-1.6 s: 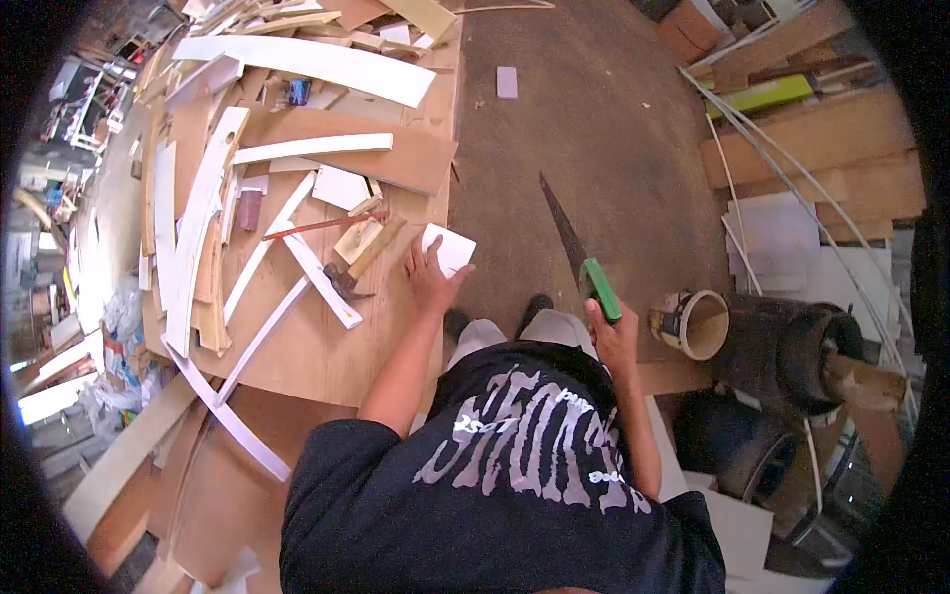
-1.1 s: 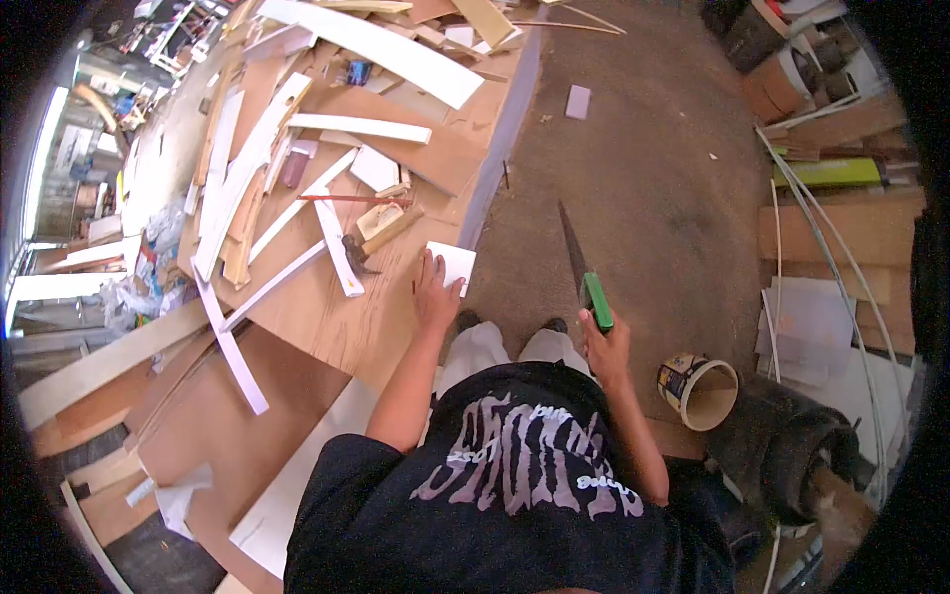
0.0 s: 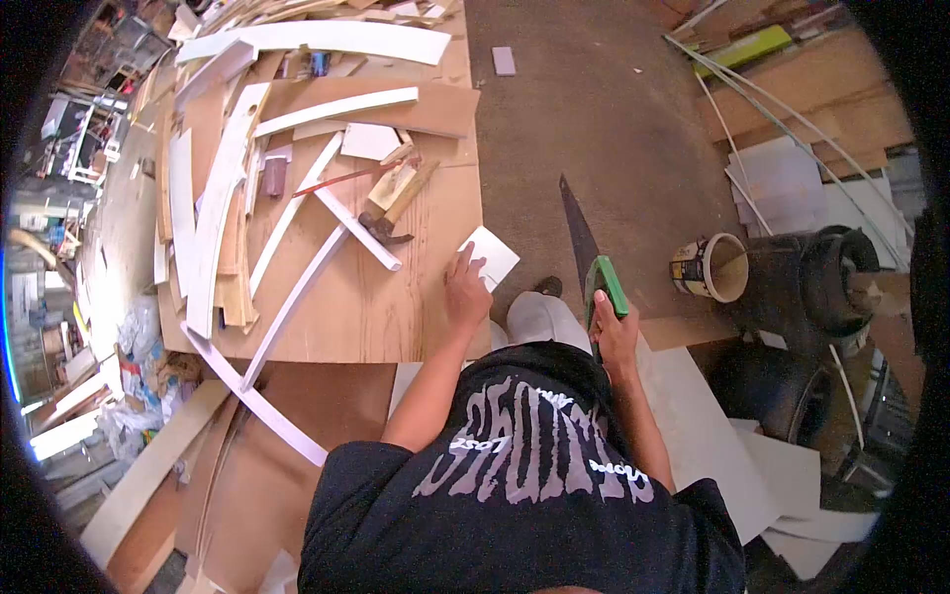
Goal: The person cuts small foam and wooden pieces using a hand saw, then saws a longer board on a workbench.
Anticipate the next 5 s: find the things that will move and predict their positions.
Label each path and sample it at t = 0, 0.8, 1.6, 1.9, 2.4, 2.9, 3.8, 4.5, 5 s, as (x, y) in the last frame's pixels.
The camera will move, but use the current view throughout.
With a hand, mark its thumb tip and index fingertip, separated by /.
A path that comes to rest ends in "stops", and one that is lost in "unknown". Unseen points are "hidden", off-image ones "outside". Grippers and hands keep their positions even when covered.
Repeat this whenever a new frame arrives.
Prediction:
hand saw with green handle: (589, 260) (581, 238) (503, 183) (504, 178) (507, 182) (502, 172) (503, 176) (503, 176) (499, 167)
small white foam board piece: (488, 257) (492, 240) stops
left hand: (483, 279)/(485, 263) (481, 207)/(470, 209) (479, 196)/(464, 171) stops
right hand: (598, 292)/(599, 314) (580, 270)/(581, 291) (513, 193)/(507, 214) (515, 185)/(508, 203) (519, 192)/(518, 207) (512, 182)/(513, 198) (513, 186)/(508, 200) (509, 188)/(505, 203) (505, 185)/(506, 201)

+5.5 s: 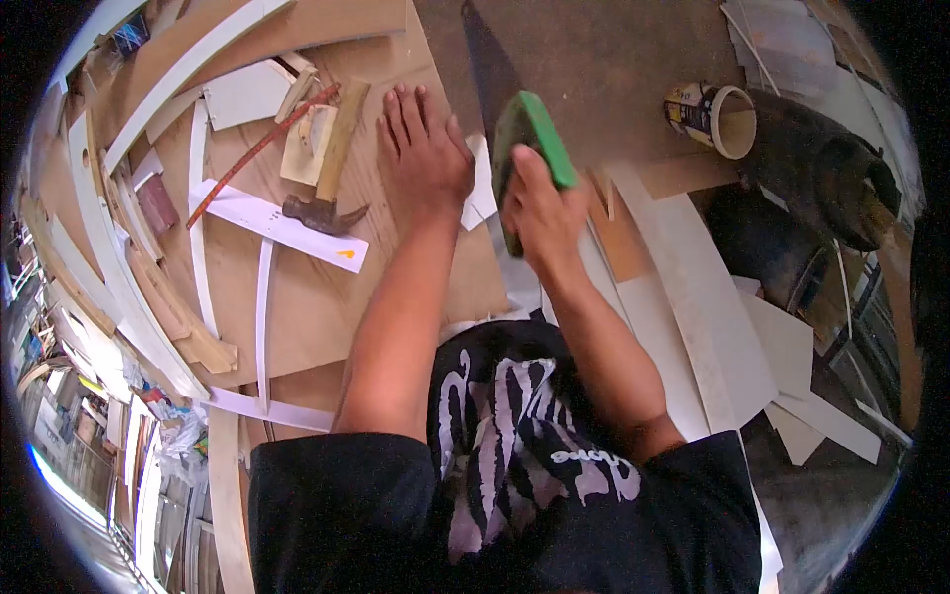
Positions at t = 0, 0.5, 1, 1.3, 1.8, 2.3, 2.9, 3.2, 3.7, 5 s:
hand saw with green handle: (508, 113) (512, 121) (505, 152) (507, 165) (511, 140) (512, 150) (512, 150) (517, 159) (507, 155) (522, 126)
small white foam board piece: (479, 187) (481, 187) (477, 193) (477, 194) (475, 196) (478, 190) (478, 190) (479, 194) (479, 196) (463, 158)
left hand: (451, 124)/(421, 93) (452, 121)/(419, 88) (457, 121)/(423, 89) (458, 117)/(421, 83) (455, 122)/(420, 85) (460, 123)/(422, 91) (463, 120)/(421, 90) (458, 123)/(413, 94) (439, 143)/(432, 138) (449, 176)/(435, 158)
right hand: (517, 145)/(524, 174) (534, 156)/(529, 185) (514, 200)/(506, 225) (509, 214)/(501, 237) (508, 182)/(500, 207) (516, 201)/(505, 226) (510, 196)/(502, 221) (521, 201)/(512, 226) (528, 206)/(530, 231) (478, 169)/(507, 149)

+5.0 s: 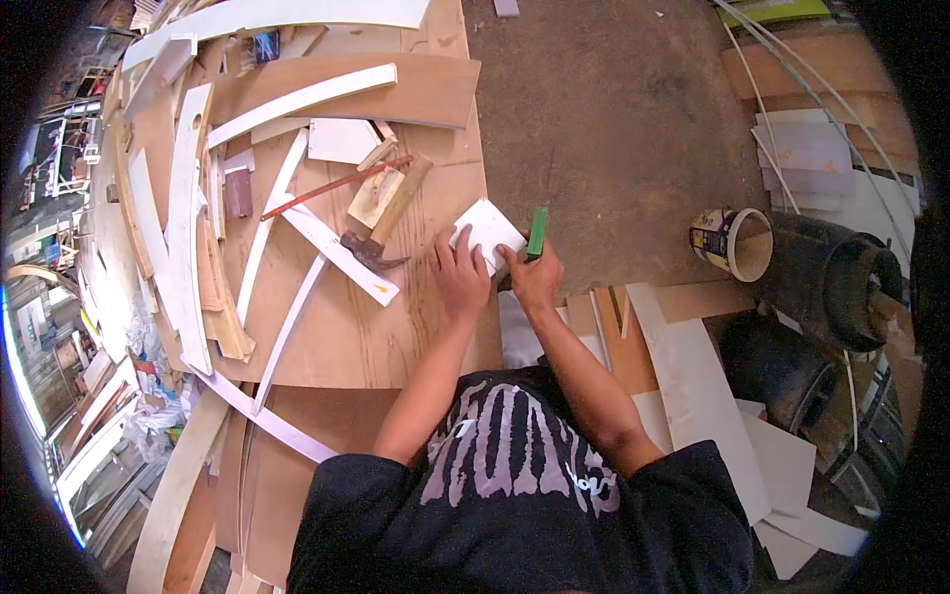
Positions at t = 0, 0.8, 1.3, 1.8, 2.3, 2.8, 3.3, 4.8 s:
hand saw with green handle: (539, 220) (538, 217) (566, 211) (498, 187) (495, 178) (496, 165) (500, 169) (502, 161)
left hand: (474, 246)/(467, 230) (470, 200)/(465, 219) (461, 199)/(435, 176) (459, 195)/(439, 169) (474, 193)/(460, 164) stops
right hand: (499, 248)/(525, 238) (498, 248)/(527, 239) (530, 253)/(545, 251) (518, 221)/(513, 245) (518, 196)/(515, 235) (507, 180)/(507, 207) (517, 192)/(516, 215) (515, 179)/(515, 198)

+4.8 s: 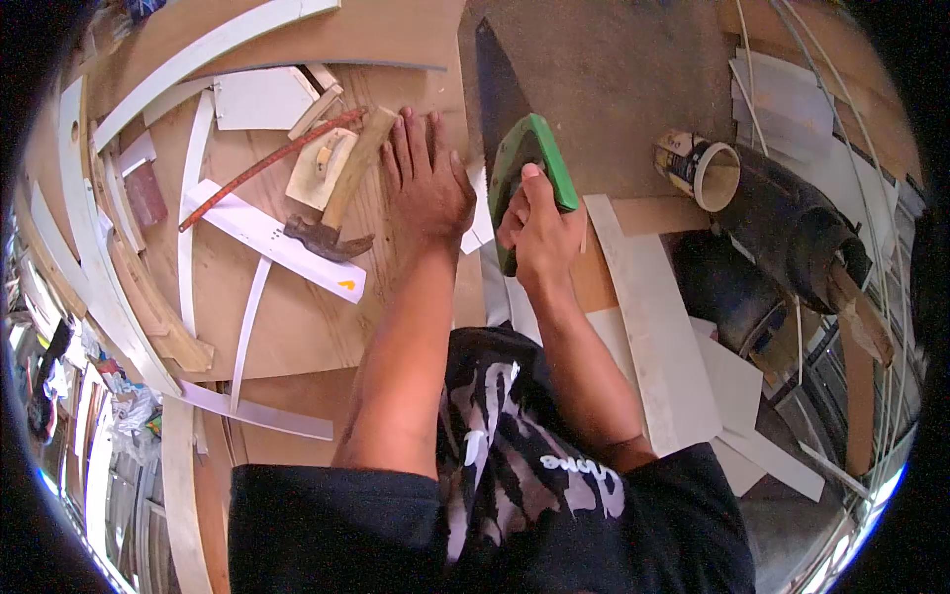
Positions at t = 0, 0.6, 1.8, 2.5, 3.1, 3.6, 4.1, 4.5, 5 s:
hand saw with green handle: (511, 134) (511, 129) (493, 156) (491, 159) (499, 155) (485, 126) (490, 157) (497, 173) (483, 127)
left hand: (454, 157)/(434, 114) (457, 157)/(436, 116) (448, 174)/(444, 161) (426, 139)/(384, 121) (430, 139)/(384, 120) stops
right hand: (530, 164)/(527, 187) (515, 173)/(508, 198) (498, 200)/(500, 229) (507, 199)/(511, 231) (514, 202)/(509, 232) (492, 159)/(502, 185) (496, 210)/(499, 238) (507, 210)/(512, 240) (484, 148)/(496, 169)

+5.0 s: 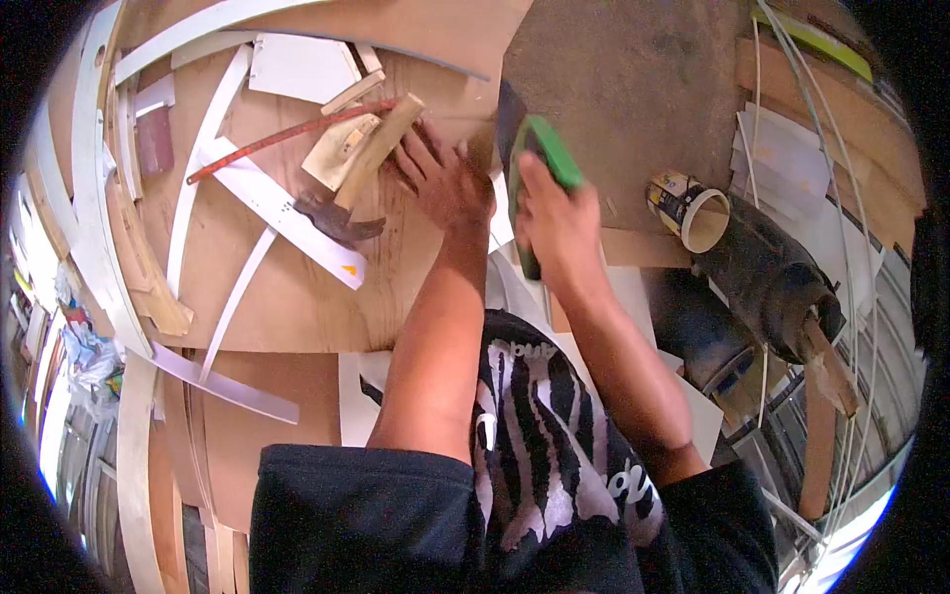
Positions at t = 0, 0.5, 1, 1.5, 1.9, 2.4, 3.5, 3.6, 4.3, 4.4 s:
hand saw with green handle: (522, 144) (525, 160) (541, 194) (537, 168) (541, 167) (551, 181) (524, 176) (528, 196) (527, 215) (527, 193)
small white foam board piece: (500, 212) (500, 213) (502, 218) (501, 215) (496, 215) (483, 203) (494, 217) stops
left hand: (462, 144)/(419, 118) (464, 145)/(420, 119) (469, 138)/(422, 113) (473, 148)/(423, 122) (468, 156)/(417, 127) (458, 218)/(453, 198) (468, 137)/(434, 102) stops
right hand: (520, 164)/(526, 185) (531, 178)/(520, 209) (547, 228)/(534, 248) (534, 184)/(540, 210) (528, 187)/(534, 221) (529, 194)/(537, 222) (527, 200)/(532, 234) (518, 228)/(527, 263) (523, 266)/(520, 297) (520, 236)/(522, 263)

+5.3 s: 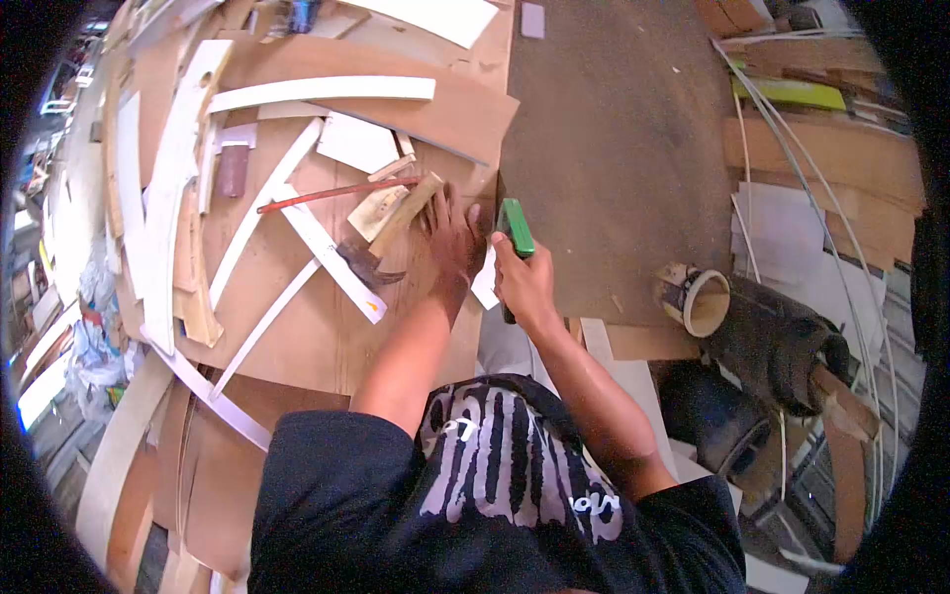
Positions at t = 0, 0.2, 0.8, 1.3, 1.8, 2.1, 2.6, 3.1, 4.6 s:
hand saw with green handle: (509, 212) (511, 215) (512, 221) (506, 242) (496, 253) (492, 248) (498, 246) (498, 250) (498, 239)
small white foam board piece: (485, 279) (486, 279) (471, 282) (471, 282) (471, 282) (471, 282) (471, 282) (471, 282) (479, 297)
wooden sanding block with handle: (377, 209) (377, 209) (377, 209) (377, 209) (384, 209) (393, 202) (368, 241) (439, 270) (467, 266)
left hand: (477, 211)/(450, 185) (478, 214)/(458, 191) (444, 285)/(434, 260) (389, 253)/(377, 226) (372, 242)/(356, 214) (379, 234)/(356, 196) (368, 276)/(342, 241) (450, 304)/(419, 278) (448, 234)/(441, 244)
right hand: (495, 234)/(504, 256) (497, 236)/(506, 257) (489, 232)/(500, 254) (489, 241)/(496, 266) (486, 252)/(491, 277) (480, 250)/(485, 271) (488, 250)/(494, 274) (488, 253)/(492, 274) (496, 261)/(500, 285)

